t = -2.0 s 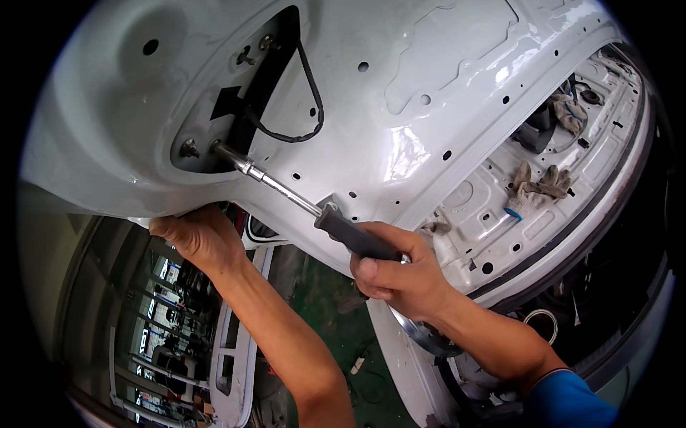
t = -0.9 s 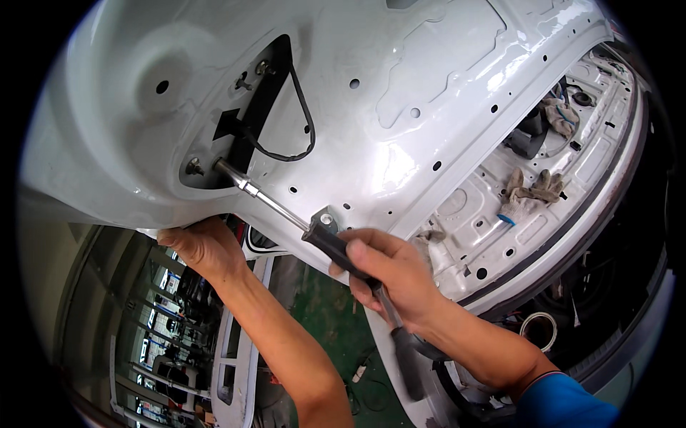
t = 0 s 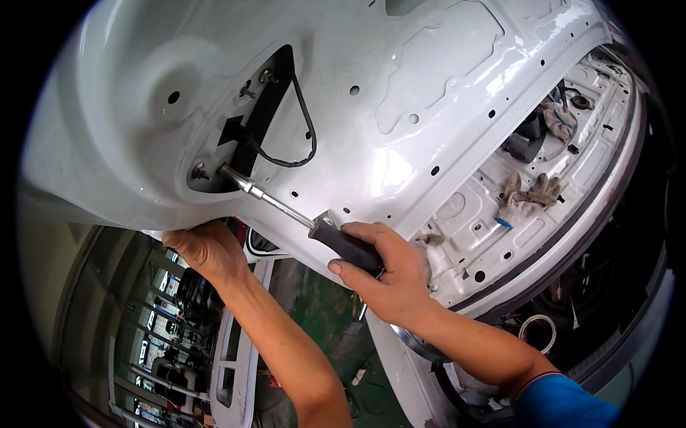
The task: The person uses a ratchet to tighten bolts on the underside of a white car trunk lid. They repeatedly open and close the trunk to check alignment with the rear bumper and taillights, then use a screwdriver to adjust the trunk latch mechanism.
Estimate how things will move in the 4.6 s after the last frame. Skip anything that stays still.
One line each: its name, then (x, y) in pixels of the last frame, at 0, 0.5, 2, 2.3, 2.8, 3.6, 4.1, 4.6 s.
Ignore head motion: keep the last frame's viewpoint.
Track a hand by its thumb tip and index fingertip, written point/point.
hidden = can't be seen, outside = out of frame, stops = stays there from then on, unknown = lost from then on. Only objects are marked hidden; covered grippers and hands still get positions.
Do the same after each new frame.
L-shaped socket wrench with black grips: (345, 245) (335, 252) (416, 174) (402, 179) (398, 177) (397, 174) (409, 170) (394, 179)
right hand: (330, 270)/(340, 238) (338, 269)/(329, 260) (401, 196)/(421, 156) (417, 165)/(399, 164) (409, 177)/(393, 171) (403, 190)/(399, 162) (402, 182)/(404, 156) (397, 181)/(388, 176)

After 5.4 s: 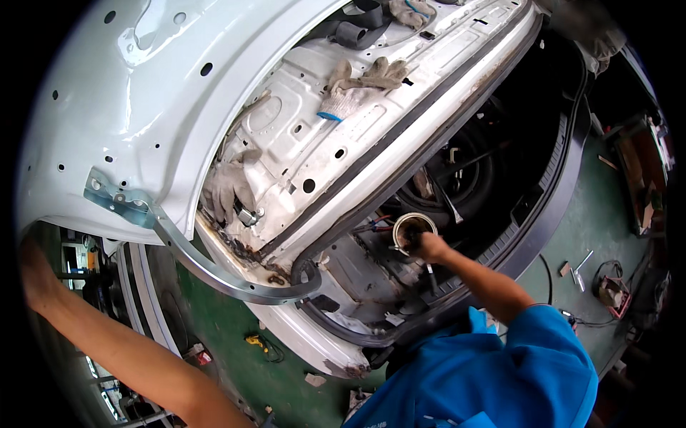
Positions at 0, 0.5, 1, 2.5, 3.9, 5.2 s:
L-shaped socket wrench with black grips: (426, 260) (374, 287) (370, 321) hidden hidden hidden
white car trunk lid: (184, 16) (179, 26) outside (536, 149) (430, 205) (424, 219)
right hand: (410, 253)/(418, 248) (379, 283)/(375, 278) unknown

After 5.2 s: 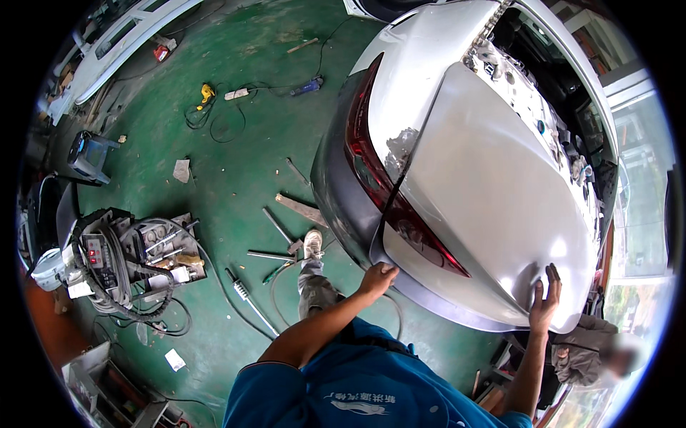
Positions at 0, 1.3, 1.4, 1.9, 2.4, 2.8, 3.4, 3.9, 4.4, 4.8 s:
white car trunk lid: (502, 193) (505, 212) (503, 211) (487, 212) stops
left hand: (398, 270)/(394, 273) (312, 249)/(306, 237) (344, 215)/(339, 187) (401, 196)/(438, 173) (398, 191)/(442, 171) (397, 194)/(440, 172) (380, 161)/(409, 135) (348, 166)/(368, 132) (353, 195)/(380, 186) (408, 173)/(446, 162)
right hand: (541, 281)/(549, 268) (526, 292)/(532, 286) (509, 300)/(517, 295) (321, 268)/(329, 267) (360, 233)/(370, 238) (371, 221)/(383, 228) (315, 301)/(316, 303) (290, 331)/(288, 331) (294, 318)/(295, 318) (295, 294)/(295, 292)

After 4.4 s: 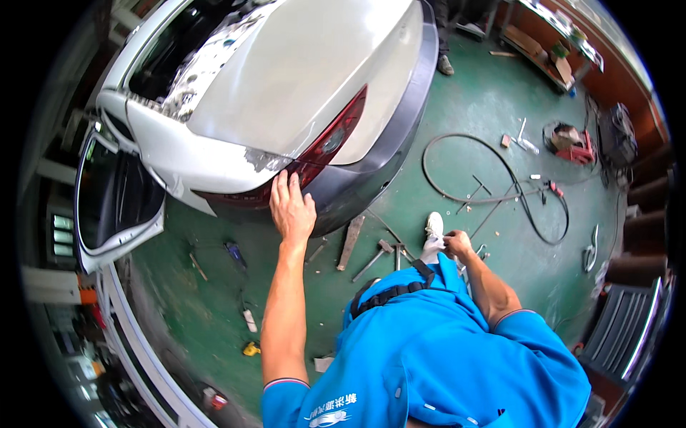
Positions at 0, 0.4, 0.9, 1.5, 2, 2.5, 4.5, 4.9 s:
left hand: (307, 196)/(294, 174) (278, 153)/(263, 125) (291, 133)/(263, 99) (291, 138)/(262, 105) (308, 188)/(322, 163) (321, 205)/(324, 184) (362, 301)/(368, 302) (366, 319)/(368, 322)
right hand: (444, 238)/(444, 238) (417, 240)/(417, 239) (389, 287)/(391, 286) (396, 283)/(394, 285) (402, 282)/(403, 281) (425, 283)/(425, 284) (276, 116)/(276, 105) (275, 118)/(274, 111)

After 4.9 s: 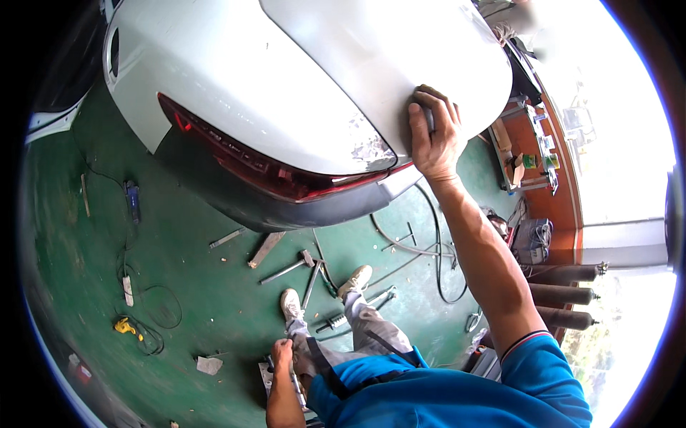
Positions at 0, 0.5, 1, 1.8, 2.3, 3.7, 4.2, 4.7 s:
left hand: (290, 339)/(289, 341) (293, 316)/(292, 314) (289, 313)/(289, 314) (376, 167)/(369, 115) (377, 166)/(372, 113) (370, 169)/(376, 119) (374, 171)/(372, 120) (376, 170)/(374, 122)

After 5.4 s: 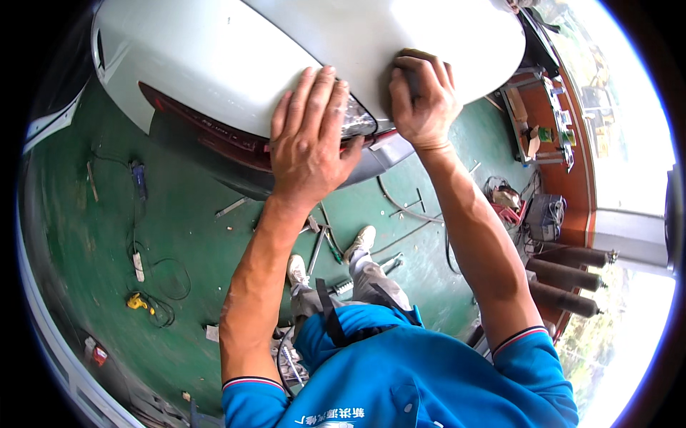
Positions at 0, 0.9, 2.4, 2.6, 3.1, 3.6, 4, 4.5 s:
left hand: (354, 135)/(345, 83) (364, 133)/(344, 80) (327, 132)/(334, 77) (335, 135)/(327, 79) (364, 129)/(328, 73) (367, 131)/(332, 75) stops
right hand: (399, 73)/(401, 64) (393, 69)/(400, 60) (398, 262)/(395, 261) (391, 262)/(388, 262) (403, 269)/(402, 269) (399, 257)/(397, 256) (394, 252)/(393, 252) (399, 247)/(396, 247)

